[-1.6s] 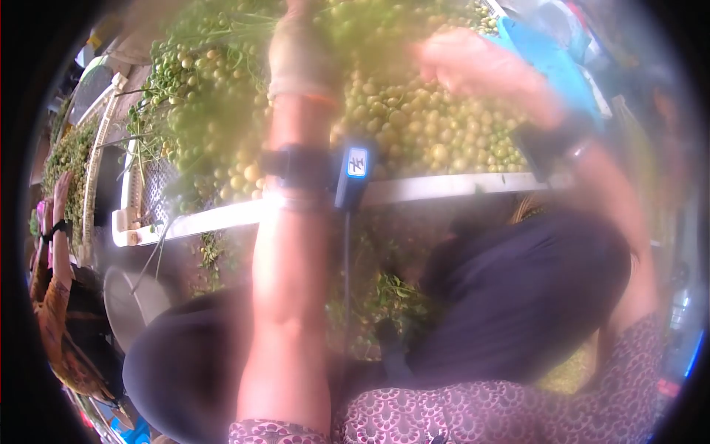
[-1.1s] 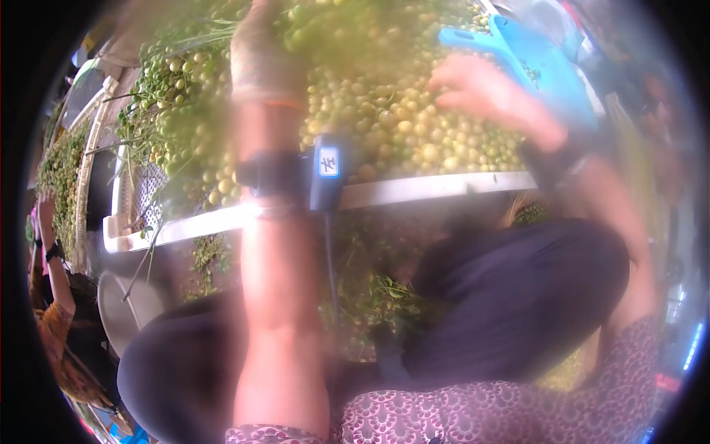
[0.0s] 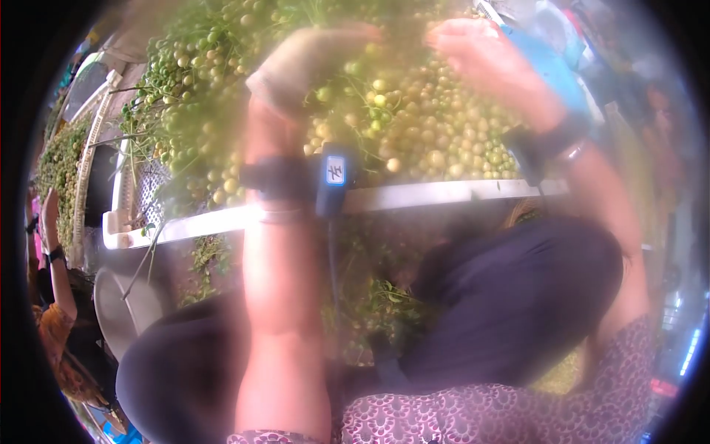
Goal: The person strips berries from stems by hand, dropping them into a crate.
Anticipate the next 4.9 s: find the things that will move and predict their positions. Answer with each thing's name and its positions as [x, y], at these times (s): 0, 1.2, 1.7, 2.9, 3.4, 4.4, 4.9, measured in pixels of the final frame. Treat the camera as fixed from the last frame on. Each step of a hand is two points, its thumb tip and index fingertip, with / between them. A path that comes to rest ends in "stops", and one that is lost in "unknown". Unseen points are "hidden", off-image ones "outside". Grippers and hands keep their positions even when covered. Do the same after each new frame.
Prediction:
bunch of green berry stems: hidden [298, 35] [284, 40] stops
left hand: [371, 84]/[377, 46] [319, 89]/[343, 48] [283, 91]/[286, 32] [411, 123]/[406, 92] [428, 126]/[422, 96] [442, 117]/[434, 92] [444, 116]/[434, 94]
right hand: [434, 41]/[431, 49] [446, 68]/[446, 69] [455, 76]/[452, 69] [453, 90]/[441, 77] [451, 65]/[441, 55] [512, 90]/[506, 92] [460, 69]/[454, 71]

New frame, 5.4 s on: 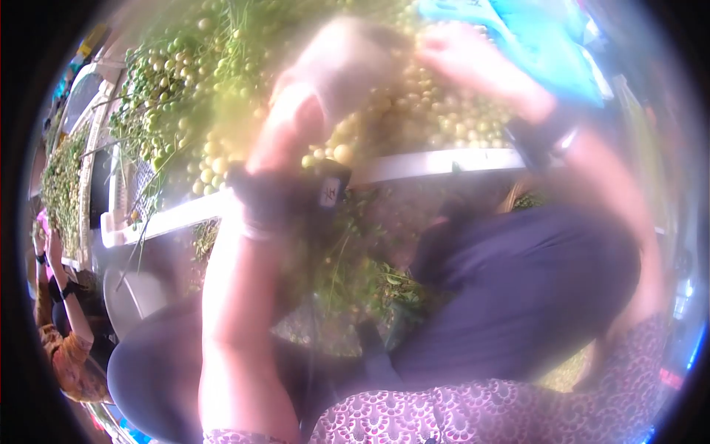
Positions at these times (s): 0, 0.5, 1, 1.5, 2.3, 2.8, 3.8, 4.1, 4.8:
left hand: [377, 87]/[379, 56] [367, 98]/[367, 83] [389, 67]/[389, 64] [466, 88]/[430, 58] [273, 63]/[247, 46] [250, 76]/[236, 52] [334, 99]/[345, 66] [343, 104]/[356, 73] [387, 131]/[389, 114]
right hand: [428, 57]/[427, 53] [399, 64]/[393, 56] [409, 57]/[421, 59] [430, 49]/[409, 60] [516, 20]/[508, 10] [379, 102]/[346, 87] [411, 51]/[405, 43] [386, 58]/[383, 54] [449, 36]/[432, 37]

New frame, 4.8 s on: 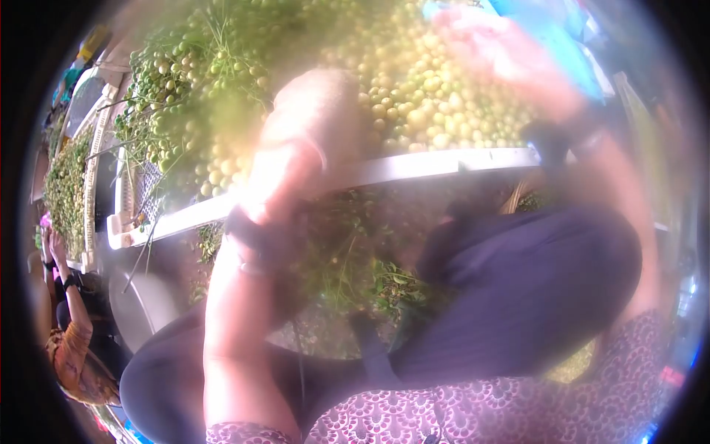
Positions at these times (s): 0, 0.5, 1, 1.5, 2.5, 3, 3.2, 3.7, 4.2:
left hand: [395, 132]/[397, 116] [288, 65]/[299, 61] [178, 85]/[183, 88] [163, 140]/[151, 123] [248, 64]/[223, 50] [172, 86]/[179, 89] [132, 124]/[142, 115] [224, 52]/[221, 50] [252, 22]/[249, 29]
right hand: [454, 38]/[436, 39] [426, 58]/[409, 43] [357, 101]/[351, 97] [289, 162]/[323, 145] [305, 50]/[270, 44] [327, 12]/outside [357, 18]/[343, 7] [384, 20]/[362, 17] [482, 0]/[475, 3]

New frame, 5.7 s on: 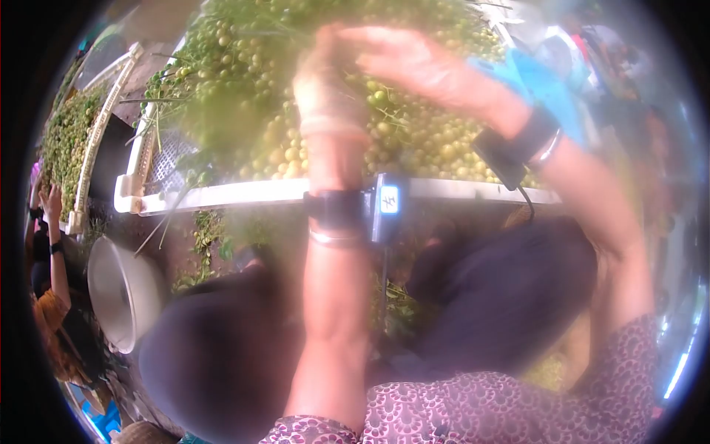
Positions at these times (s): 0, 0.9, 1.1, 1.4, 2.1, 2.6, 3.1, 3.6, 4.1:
bunch of green berry stems: [324, 47] [324, 48] [331, 48] [335, 49] [336, 43] [350, 42] [339, 56] [344, 50] [337, 48]
left hand: [340, 38]/[349, 33] [346, 52]/[344, 31] [352, 50]/[356, 33] [326, 28]/[348, 28] [373, 62]/[375, 48] [379, 67]/[372, 43] [370, 64]/[356, 41] [337, 44]/[360, 26] [393, 67]/[380, 45]
right hand: [360, 59]/[338, 36] [377, 58]/[371, 53] [386, 62]/[369, 44] [371, 40]/[354, 41] [364, 62]/[352, 36] [376, 60]/[373, 41] [367, 69]/[354, 54] [365, 63]/[361, 48] [368, 51]/[352, 42]

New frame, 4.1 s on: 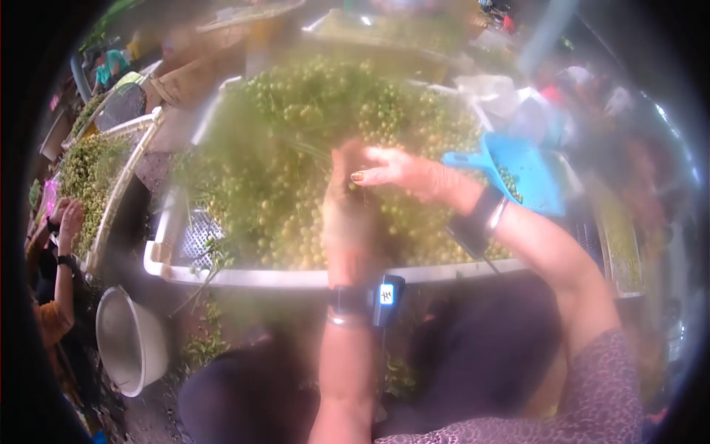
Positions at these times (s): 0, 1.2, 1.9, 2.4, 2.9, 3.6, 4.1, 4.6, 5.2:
bunch of green berry stems: [338, 161] [344, 165] [335, 177] [337, 177] [337, 181] [341, 177] [341, 178] [345, 174] [339, 177]
left hand: [382, 177]/[372, 156] [353, 155]/[365, 144] [353, 169]/[357, 156] [349, 169]/[356, 156] [359, 171]/[356, 155] [344, 167]/[359, 153] [355, 167]/[351, 154] [365, 183]/[361, 161] [356, 174]/[358, 161]
right hand: [361, 173]/[350, 159] [364, 179]/[365, 160] [380, 167]/[374, 159] [373, 166]/[365, 158] [371, 174]/[363, 164] [377, 175]/[373, 158] [378, 184]/[373, 161] [370, 171]/[359, 165] [392, 175]/[386, 163]

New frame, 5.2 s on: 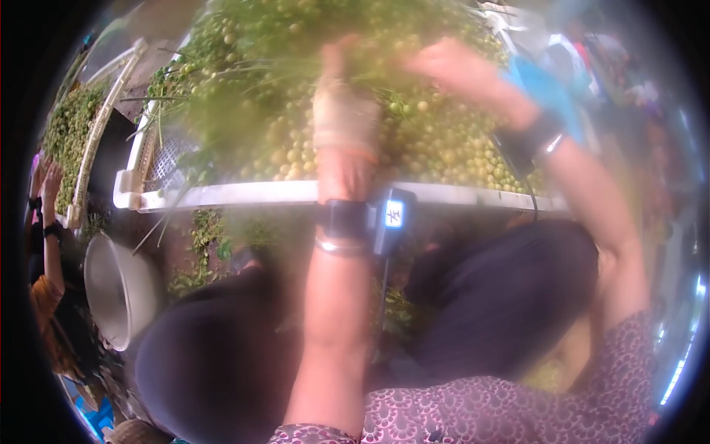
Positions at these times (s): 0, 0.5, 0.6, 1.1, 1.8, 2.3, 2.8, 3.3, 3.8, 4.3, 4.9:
bunch of green berry stems: [342, 67] [351, 65] [352, 65] [342, 65] [347, 71] [349, 76] [341, 84] [334, 90] [328, 97] [306, 100] [323, 96]
left hand: [364, 62]/[368, 51] [376, 65]/[383, 55] [370, 62]/[382, 52] [332, 46]/[359, 41] [330, 52]/[359, 46] [340, 50]/[369, 50] [257, 109]/[272, 101] [221, 114]/[246, 111] [328, 70]/[344, 78] [311, 82]/[323, 79] [326, 65]/[336, 67]
right hand: [410, 72]/[401, 60] [384, 65]/[369, 50] [391, 70]/[379, 60] [429, 101]/[393, 70] [426, 62]/[413, 65] [428, 66]/[403, 68] [400, 133]/[367, 117] [426, 57]/[410, 49] [400, 73]/[388, 57] [423, 92]/[406, 72] [420, 108]/[406, 93]

